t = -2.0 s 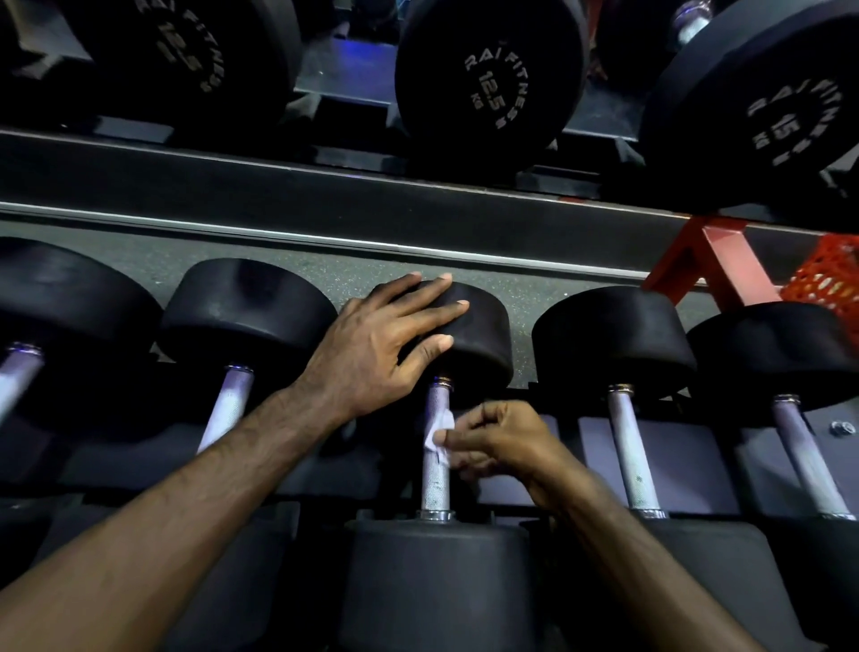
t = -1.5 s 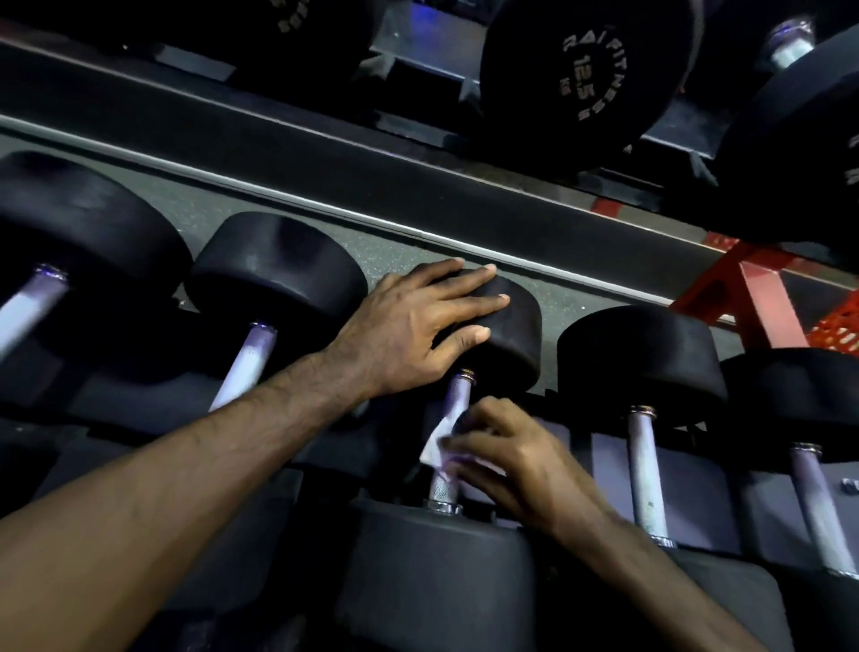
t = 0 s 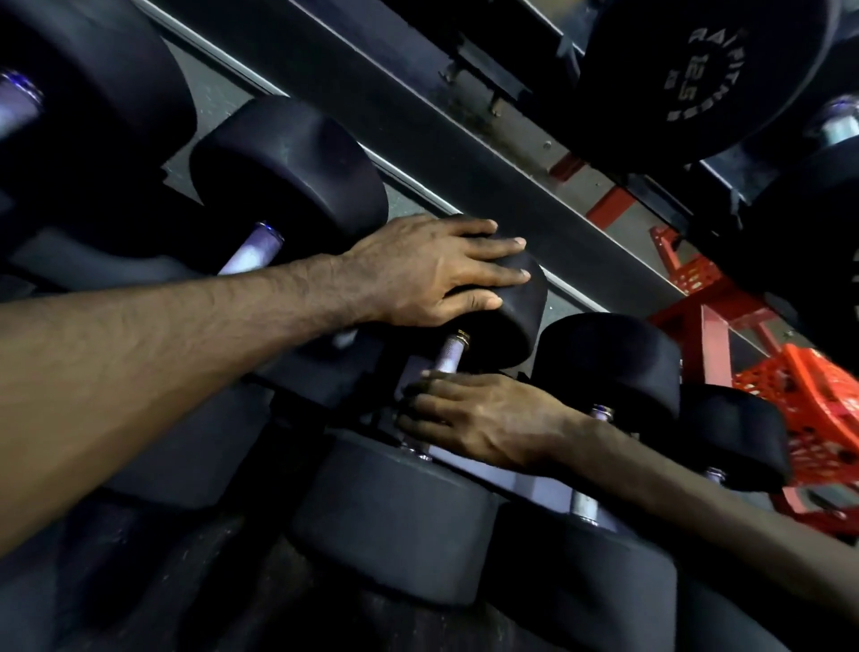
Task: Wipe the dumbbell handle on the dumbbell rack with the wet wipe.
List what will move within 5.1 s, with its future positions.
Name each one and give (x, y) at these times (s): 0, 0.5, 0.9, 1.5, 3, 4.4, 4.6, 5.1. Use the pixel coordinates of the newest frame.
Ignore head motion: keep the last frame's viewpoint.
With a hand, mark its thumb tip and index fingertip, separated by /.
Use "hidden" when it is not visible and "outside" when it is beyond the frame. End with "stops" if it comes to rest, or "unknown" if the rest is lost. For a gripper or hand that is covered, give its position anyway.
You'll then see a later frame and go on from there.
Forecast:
small white wet wipe: hidden hidden hidden (443, 369) (407, 400) (446, 407) (434, 434) (423, 408)
right hand: (433, 414)/(415, 410) (420, 405)/(425, 410) (420, 418)/(416, 420) (478, 383)/(445, 363) (428, 433)/(401, 401) (443, 422)/(425, 403) (435, 445)/(427, 428) (414, 413)/(441, 416)

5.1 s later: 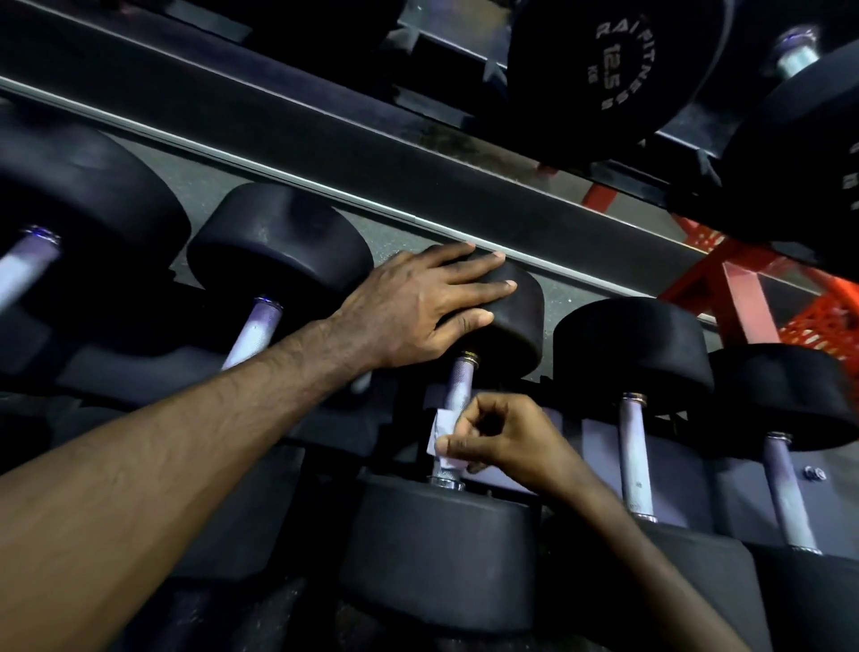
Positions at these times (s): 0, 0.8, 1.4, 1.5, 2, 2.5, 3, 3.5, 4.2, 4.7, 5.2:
small white wet wipe: (444, 437) (426, 406) (458, 416) (463, 418) (487, 426) (472, 405) (471, 430) (496, 378) (315, 363) (270, 345) (266, 361)
left hand: (486, 311)/(509, 277) (484, 310)/(509, 277) (483, 311)/(512, 278) (483, 310)/(512, 278) (487, 310)/(514, 277) (487, 311)/(510, 276) (486, 311)/(510, 276) (415, 289)/(437, 268) (294, 213)/(312, 193) stops
right hand: (436, 444)/(464, 441) (472, 429)/(433, 421) (447, 430)/(435, 429) (447, 427)/(438, 427) (482, 431)/(473, 426) (467, 425)/(440, 397) (465, 445)/(444, 430) (498, 376)/(488, 376) (328, 363)/(317, 366) (271, 364)/(242, 337) (258, 377)/(248, 361)

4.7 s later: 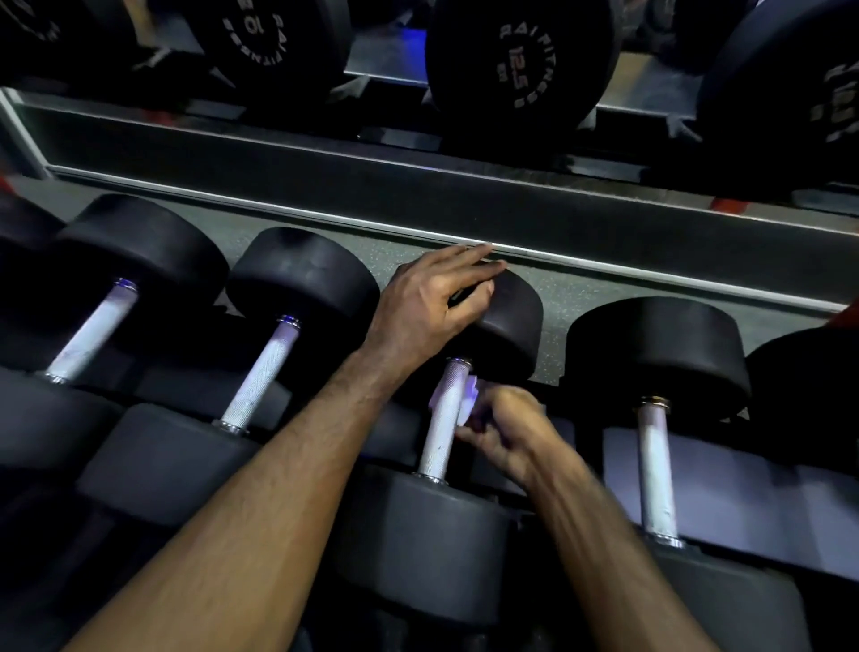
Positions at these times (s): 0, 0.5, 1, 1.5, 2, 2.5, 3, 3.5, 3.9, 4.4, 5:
small white wet wipe: (466, 399) (464, 415) (454, 451) (464, 410) (461, 421) (447, 445) (434, 394) (441, 425) (440, 400) (446, 401) (450, 404)
right hand: (466, 416)/(443, 395) (458, 429)/(451, 416) (453, 461)/(440, 453) (464, 408)/(455, 400) (458, 423)/(447, 412) (448, 431)/(449, 440) (458, 395)/(436, 386) (413, 428)/(414, 419) (430, 418)/(429, 425) (418, 381)/(421, 390) (425, 399)/(422, 403)

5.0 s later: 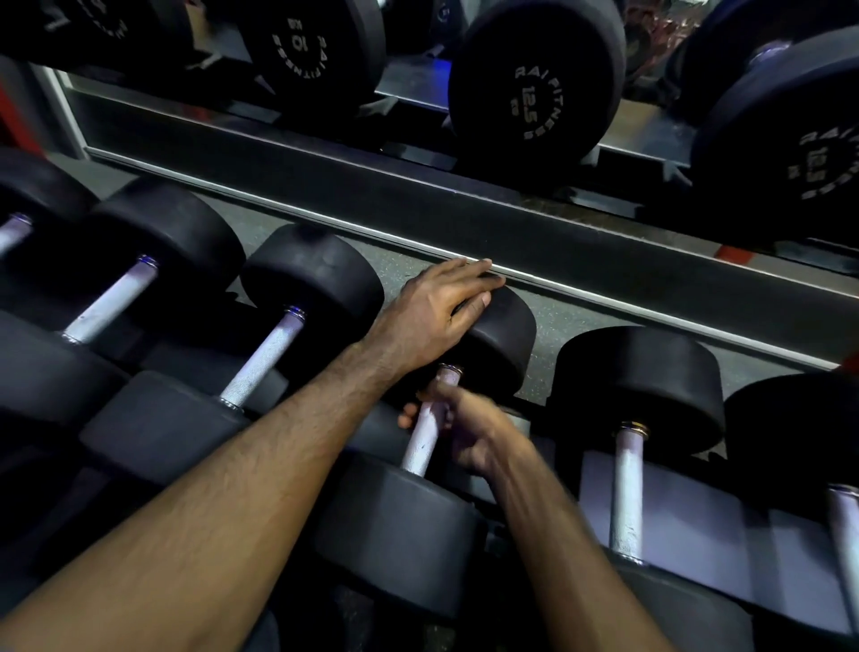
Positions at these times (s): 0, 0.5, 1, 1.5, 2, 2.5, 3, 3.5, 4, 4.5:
small white wet wipe: (438, 409) (411, 438) (436, 401) (438, 413) (435, 397) (420, 416) (421, 418) (419, 437) (444, 424) (436, 440)
right hand: (415, 400)/(412, 404) (400, 451)/(399, 448) (423, 393)/(425, 400) (438, 416)/(445, 423) (441, 404)/(442, 385) (457, 425)/(424, 396) (458, 435)/(418, 408) (423, 449)/(431, 436) (440, 442)/(435, 427) (432, 462)/(410, 448)

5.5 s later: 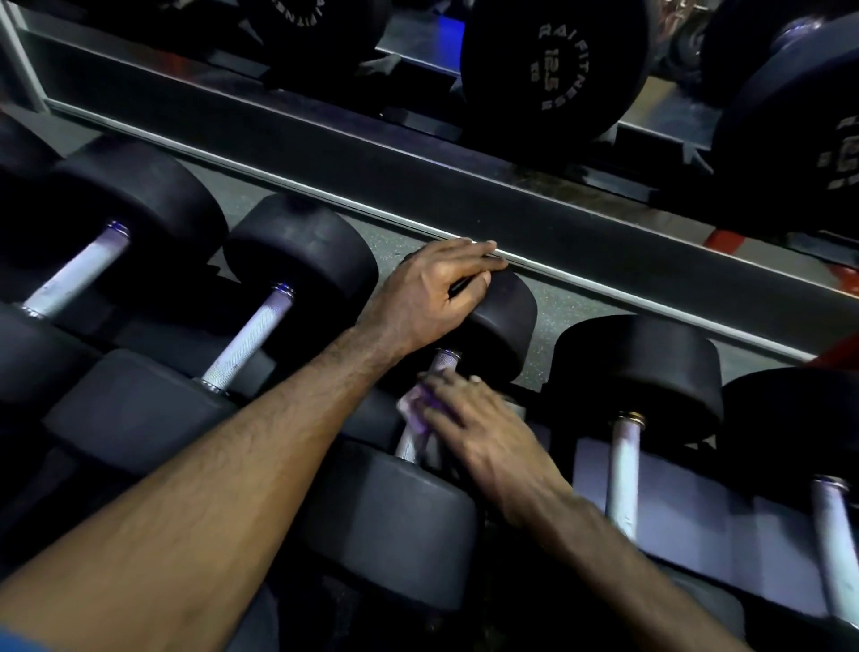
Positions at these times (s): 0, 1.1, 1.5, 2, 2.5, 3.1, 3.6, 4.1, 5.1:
small white wet wipe: (416, 406) hidden hidden hidden (399, 353) (320, 333) (265, 340) (246, 358) (259, 346)
left hand: (485, 275)/(500, 259) (477, 281)/(493, 254) (476, 282)/(494, 254) (478, 285)/(496, 256) (350, 241)/(363, 225) (302, 252)/(353, 203) (294, 259)/(341, 209) (291, 236)/(336, 211) (282, 232)/(331, 214)
right hand: (437, 431)/(421, 391) (433, 399)/(433, 400) (415, 426)/(415, 428) (412, 420)/(415, 425) (420, 367)/(391, 342) (329, 333)/(314, 321) (261, 360)/(243, 333) (245, 369)/(230, 346) (261, 349)/(241, 336)

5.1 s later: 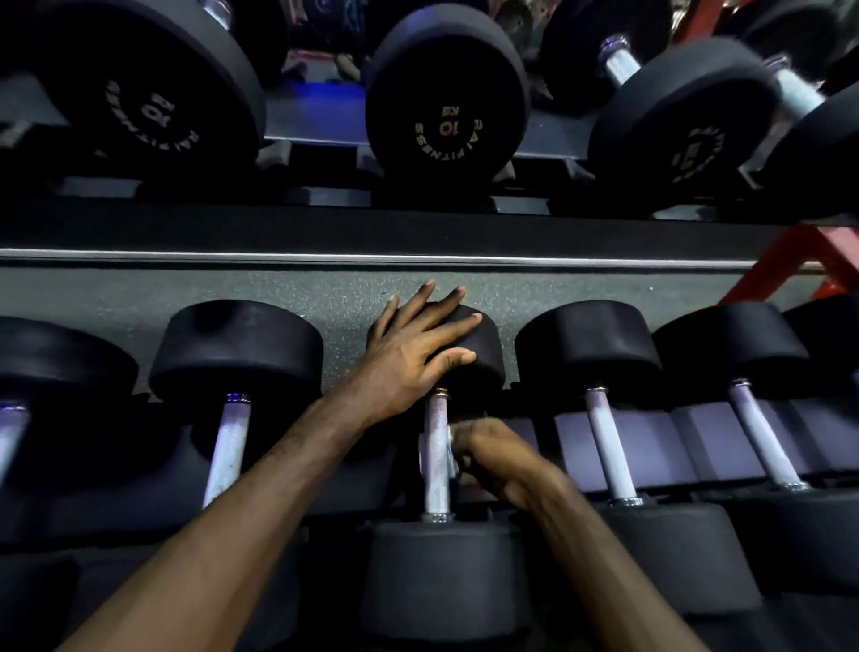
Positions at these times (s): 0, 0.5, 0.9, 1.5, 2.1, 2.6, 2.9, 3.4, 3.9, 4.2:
small white wet wipe: (450, 456) (451, 456) (451, 479) (448, 439) (449, 442) (450, 456) (451, 464) (452, 478) (454, 442) (441, 434)
right hand: (447, 457)/(432, 455) (446, 450)/(433, 450) (447, 475)/(439, 473) (451, 452)/(435, 446) (449, 451)/(435, 443) (416, 453)/(417, 453) (420, 431)/(420, 430) (413, 478)/(416, 468) (452, 454)/(431, 441) (444, 440)/(445, 433)

